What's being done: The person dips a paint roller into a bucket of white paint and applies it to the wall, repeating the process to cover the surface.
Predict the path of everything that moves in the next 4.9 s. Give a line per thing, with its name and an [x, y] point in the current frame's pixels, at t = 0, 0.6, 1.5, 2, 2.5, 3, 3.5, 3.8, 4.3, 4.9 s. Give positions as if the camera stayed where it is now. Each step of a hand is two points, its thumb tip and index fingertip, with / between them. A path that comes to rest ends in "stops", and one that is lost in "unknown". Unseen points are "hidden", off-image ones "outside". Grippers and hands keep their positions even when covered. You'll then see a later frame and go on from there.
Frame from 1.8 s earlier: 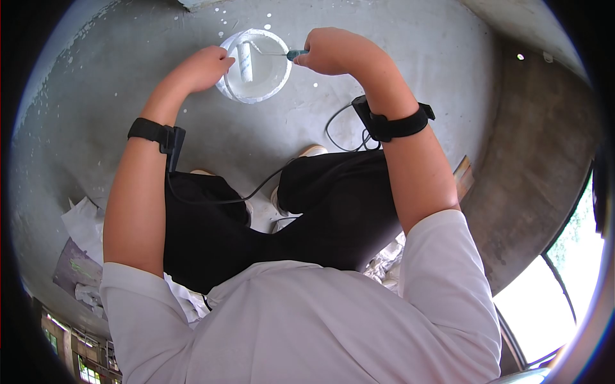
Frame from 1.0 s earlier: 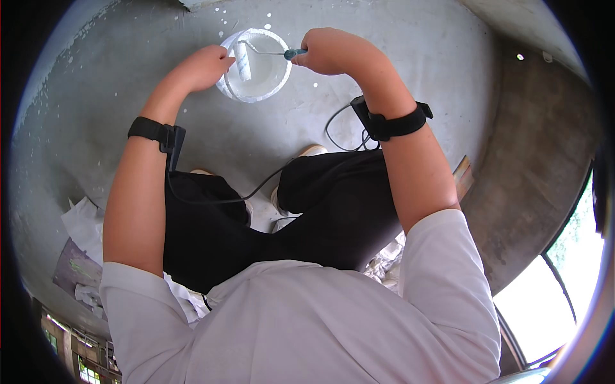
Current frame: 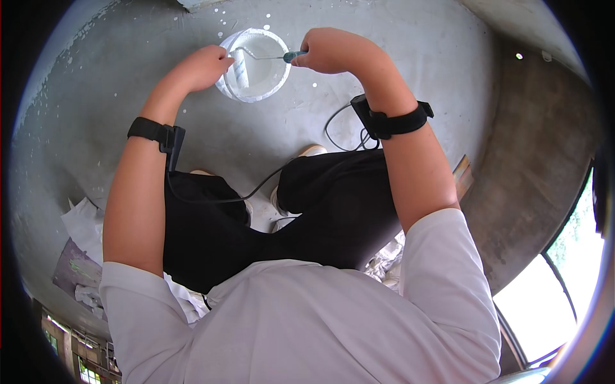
small paint roller with teal handle: [267, 58] [320, 25] [312, 4] [296, 7] [286, 4] outside outside outside outside outside
right hand: [295, 59]/[314, 57] [378, 44]/[380, 35] [341, 16]/[347, 15] [325, 13]/[337, 20] [309, 8]/[323, 11] outside outside outside/[328, 3] outside outside

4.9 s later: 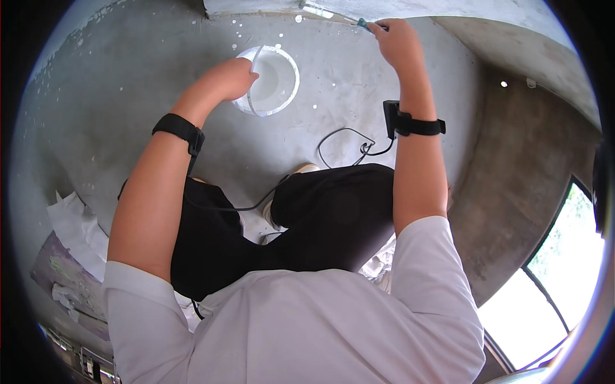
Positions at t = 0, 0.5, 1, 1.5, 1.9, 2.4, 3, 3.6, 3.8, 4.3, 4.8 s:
small paint roller with teal handle: [340, 15] [353, 36] [356, 55] [343, 33] [341, 23] [377, 39] [332, 24] [366, 57] [370, 50] [369, 39] [361, 36]
right hand: [370, 25]/[376, 28] [388, 60]/[395, 62] [386, 76]/[393, 76] [366, 57]/[375, 63] [371, 50]/[375, 52] [397, 70]/[399, 74] [366, 47]/[369, 47] [390, 80]/[393, 84] [388, 75]/[393, 82] [392, 62]/[397, 66] [385, 55]/[392, 59]

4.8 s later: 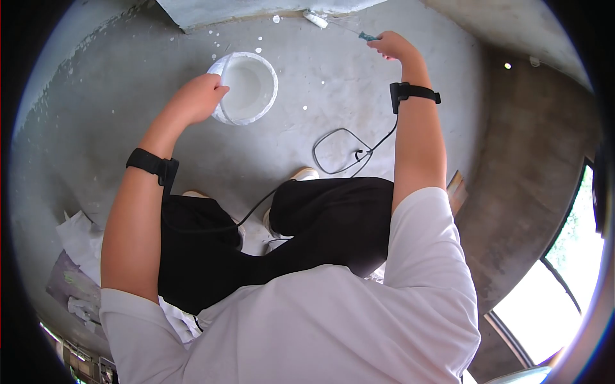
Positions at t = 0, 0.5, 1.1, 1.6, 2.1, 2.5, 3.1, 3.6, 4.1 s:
small paint roller with teal handle: [340, 27] [328, 22] [347, 12] [336, 18] [371, 23] [357, 28] [361, 20] [360, 22] [377, 18]
right hand: [369, 43]/[379, 46] [342, 28]/[359, 32] [370, 16]/[388, 19] [355, 21]/[373, 22] [397, 34]/[411, 42] [376, 38]/[389, 43] [384, 27]/[396, 33] [380, 29]/[391, 34] [404, 32]/[412, 35]

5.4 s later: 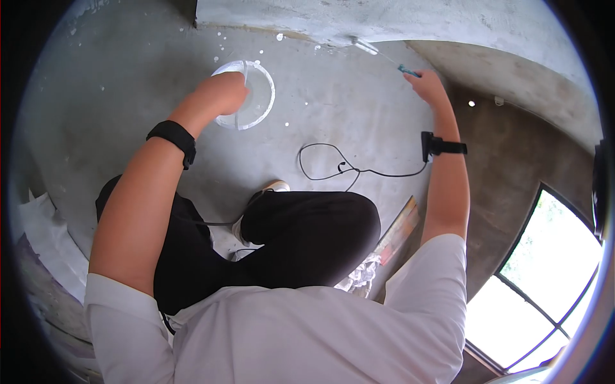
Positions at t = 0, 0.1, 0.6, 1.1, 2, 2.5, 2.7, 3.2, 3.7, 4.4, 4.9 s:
small paint roller with teal handle: [385, 58] [366, 57] [330, 60] [337, 57] [350, 55] [349, 55] [337, 55] [338, 57] [350, 58] [323, 57] [315, 51]
right hand: [405, 74]/[410, 80] [381, 68]/[389, 74] [344, 76]/[349, 76] [348, 72]/[353, 73] [363, 69]/[369, 69] [360, 71]/[367, 73] [348, 69]/[356, 71] [351, 72]/[357, 72] [364, 76]/[370, 84] [337, 73]/[343, 80] [329, 64]/[337, 71]

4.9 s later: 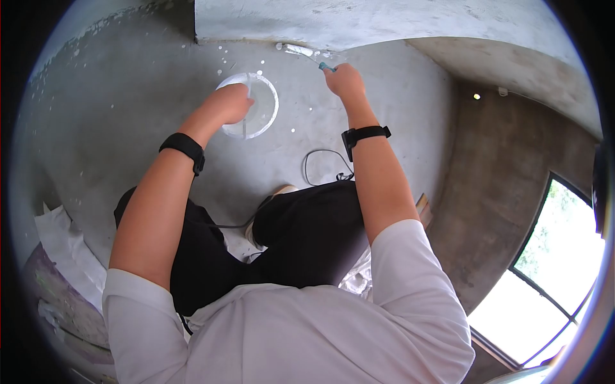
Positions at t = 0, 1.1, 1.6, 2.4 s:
right hand: [326, 71]/[335, 77] [321, 63]/[335, 67] [337, 63]/[348, 73] [323, 67]/[335, 74]

